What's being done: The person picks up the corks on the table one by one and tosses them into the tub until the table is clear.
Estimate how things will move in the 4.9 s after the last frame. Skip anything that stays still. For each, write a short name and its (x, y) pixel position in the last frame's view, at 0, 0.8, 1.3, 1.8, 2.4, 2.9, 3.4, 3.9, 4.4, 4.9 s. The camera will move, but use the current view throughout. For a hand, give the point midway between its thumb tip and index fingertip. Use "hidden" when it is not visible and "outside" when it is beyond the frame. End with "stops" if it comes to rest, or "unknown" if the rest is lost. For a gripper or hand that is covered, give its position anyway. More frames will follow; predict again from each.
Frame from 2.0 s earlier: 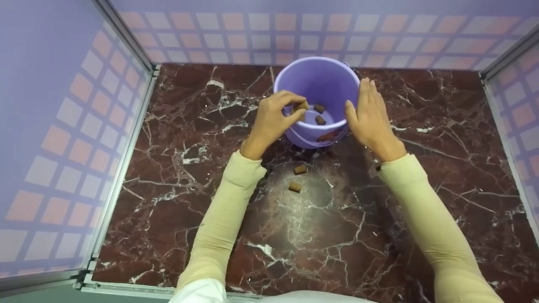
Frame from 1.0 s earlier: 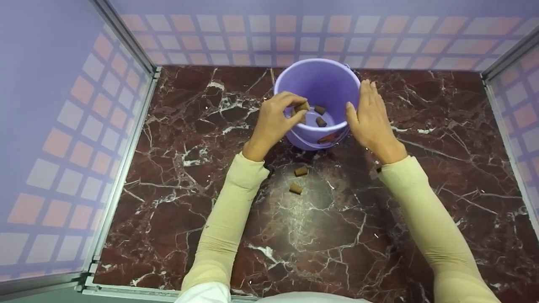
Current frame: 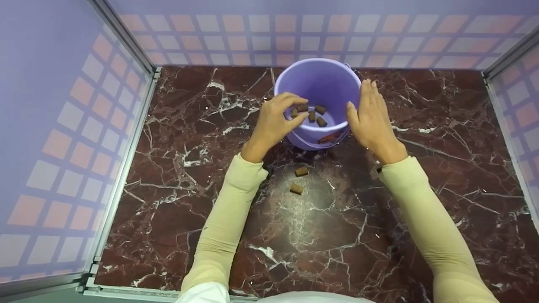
left hand: (303, 105) (303, 119) (295, 135) (294, 150) (293, 168) (298, 182) (295, 185) stops

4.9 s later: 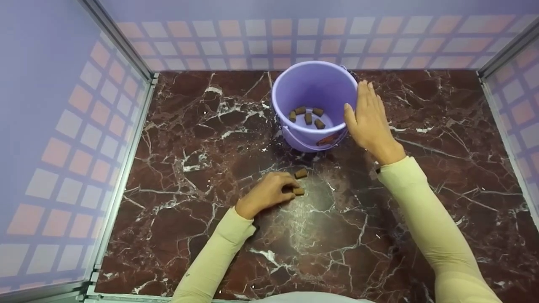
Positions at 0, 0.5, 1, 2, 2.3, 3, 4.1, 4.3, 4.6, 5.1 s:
brown cork: (298, 191) (298, 190) (297, 188) (287, 159) (287, 148) (294, 129) (299, 116) (301, 113) (305, 112) hidden
left hand: (295, 188) (295, 187) (293, 185) (282, 157) (282, 147) (289, 127) (294, 114) (295, 112) (298, 109) (297, 108)

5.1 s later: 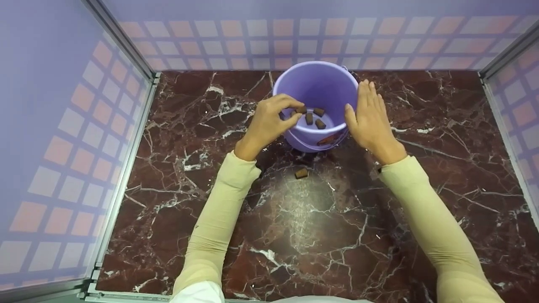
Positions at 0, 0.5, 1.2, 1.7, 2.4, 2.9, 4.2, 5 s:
left hand: (298, 108) (298, 111) (293, 130) (287, 141) (292, 152) (295, 158) (301, 170) (303, 169)

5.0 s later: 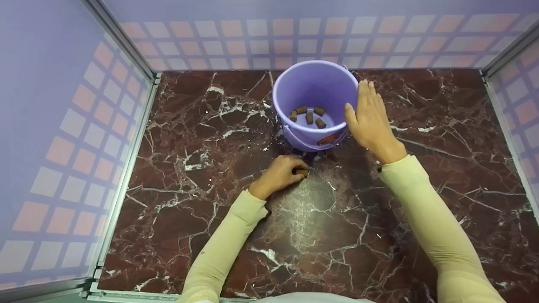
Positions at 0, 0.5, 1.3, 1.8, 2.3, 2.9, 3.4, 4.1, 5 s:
brown cork: (302, 173) (301, 172) (294, 163) (288, 155) (279, 146) (268, 122) (277, 112) (291, 107) (302, 104)
left hand: (304, 168) (303, 168) (295, 160) (289, 151) (279, 142) (268, 118) (279, 109) (292, 103) (303, 101)

